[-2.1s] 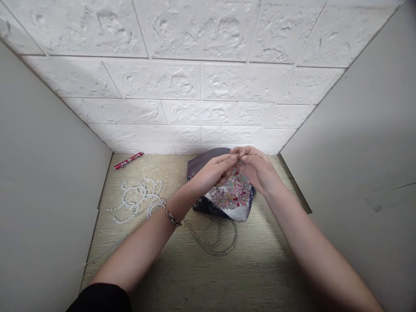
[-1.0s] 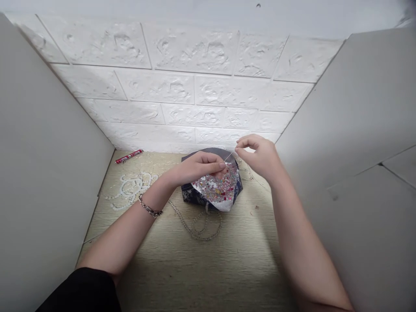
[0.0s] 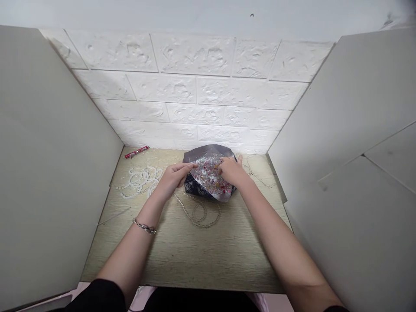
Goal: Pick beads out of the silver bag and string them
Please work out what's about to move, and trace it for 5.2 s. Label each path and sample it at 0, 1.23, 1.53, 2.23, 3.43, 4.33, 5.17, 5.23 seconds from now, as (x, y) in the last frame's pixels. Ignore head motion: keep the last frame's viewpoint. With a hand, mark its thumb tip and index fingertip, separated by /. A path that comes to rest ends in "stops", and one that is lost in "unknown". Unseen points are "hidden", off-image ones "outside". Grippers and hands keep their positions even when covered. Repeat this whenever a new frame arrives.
right hand: (224, 172)/(218, 176) (208, 154)/(206, 156) (206, 153)/(206, 156) (211, 148)/(210, 154) (207, 146)/(206, 151) (214, 153)/(212, 155) (222, 170)/(219, 168) (221, 171)/(218, 169)

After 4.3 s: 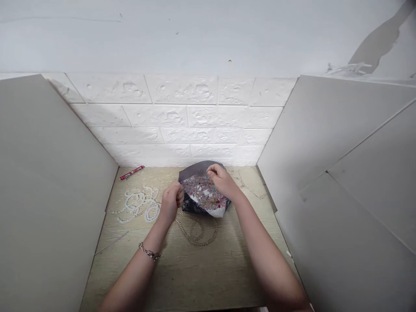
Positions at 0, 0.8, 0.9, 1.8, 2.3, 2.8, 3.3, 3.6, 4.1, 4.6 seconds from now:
string of clear beads: (196, 230) (203, 235) stops
left hand: (181, 185)/(176, 195) (201, 185)/(203, 195) (201, 186)/(203, 196) (209, 195)/(212, 198) stops
right hand: (209, 173)/(207, 176) (217, 188)/(215, 186) (216, 189)/(214, 187) (212, 190)/(210, 188) stops

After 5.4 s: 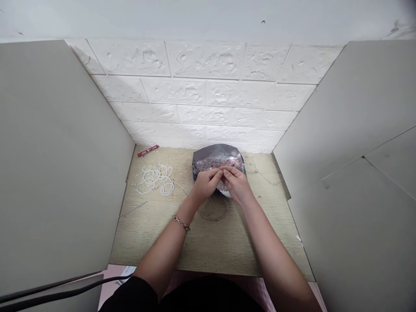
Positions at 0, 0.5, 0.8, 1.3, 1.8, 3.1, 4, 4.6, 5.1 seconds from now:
left hand: (222, 173)/(225, 177) (223, 173)/(222, 182) (225, 172)/(217, 183) (224, 175)/(230, 181) (220, 173)/(223, 180) (200, 162)/(202, 166) (204, 162)/(209, 164) (214, 172)/(212, 177) (221, 172)/(225, 169)
right hand: (224, 171)/(223, 169) (225, 170)/(219, 171) (228, 171)/(222, 172) (234, 167)/(228, 171) (245, 162)/(239, 162) (229, 163)/(226, 167) (219, 176)/(219, 176) (227, 168)/(227, 168) (228, 168)/(229, 168)

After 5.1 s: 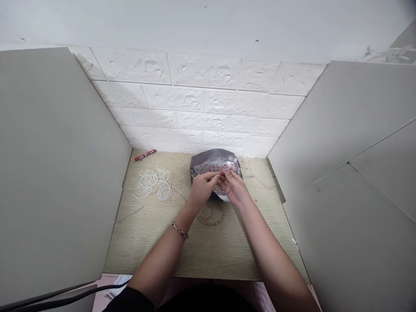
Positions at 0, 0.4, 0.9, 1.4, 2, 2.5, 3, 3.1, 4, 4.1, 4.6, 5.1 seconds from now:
left hand: (219, 176)/(223, 173) (218, 176)/(221, 173) (217, 177)/(220, 175) (218, 178)/(220, 177) (216, 178)/(217, 182) (220, 178)/(220, 178) (222, 179)/(223, 178) (221, 180)/(223, 179) (221, 179)/(223, 179) (221, 179)/(224, 179) (222, 176)/(222, 181) (223, 175)/(220, 182)
right hand: (226, 173)/(227, 173) (227, 173)/(228, 172) (228, 173)/(228, 171) (228, 173)/(228, 171) (227, 173)/(227, 172) (226, 173)/(226, 173) (225, 175)/(224, 174) (225, 175)/(224, 174) (223, 176)/(223, 176) (223, 175)/(223, 176) (223, 176)/(219, 177) (225, 177)/(221, 179)

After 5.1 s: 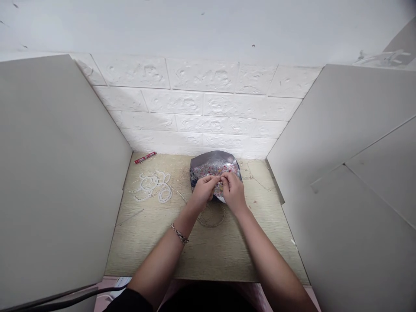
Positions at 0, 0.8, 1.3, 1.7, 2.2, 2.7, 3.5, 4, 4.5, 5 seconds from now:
right hand: (224, 179)/(219, 181) (226, 176)/(224, 182) (225, 175)/(225, 173) (226, 175)/(223, 173) (224, 176)/(222, 174) (223, 178)/(220, 175) (222, 179)/(220, 178) (223, 180)/(219, 181) (224, 180)/(220, 182) (234, 178)/(231, 179)

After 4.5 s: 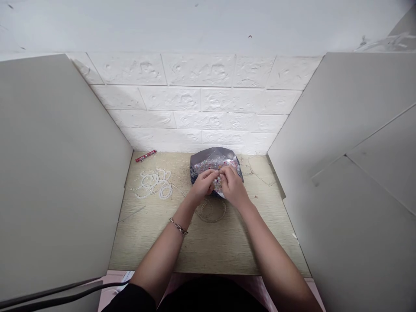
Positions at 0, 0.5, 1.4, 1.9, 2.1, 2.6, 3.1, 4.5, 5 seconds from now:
left hand: (219, 171)/(219, 177) (219, 175)/(225, 179) (209, 167)/(213, 174) (210, 167)/(212, 175) (211, 168)/(213, 176) (208, 167)/(211, 175) (207, 166)/(209, 174) stops
right hand: (223, 176)/(219, 177) (233, 173)/(230, 174) (220, 178)/(219, 180) (219, 179)/(219, 181) (219, 179)/(218, 181) (219, 169)/(218, 173) (221, 170)/(220, 174) (214, 173)/(213, 178) (215, 173)/(212, 177)

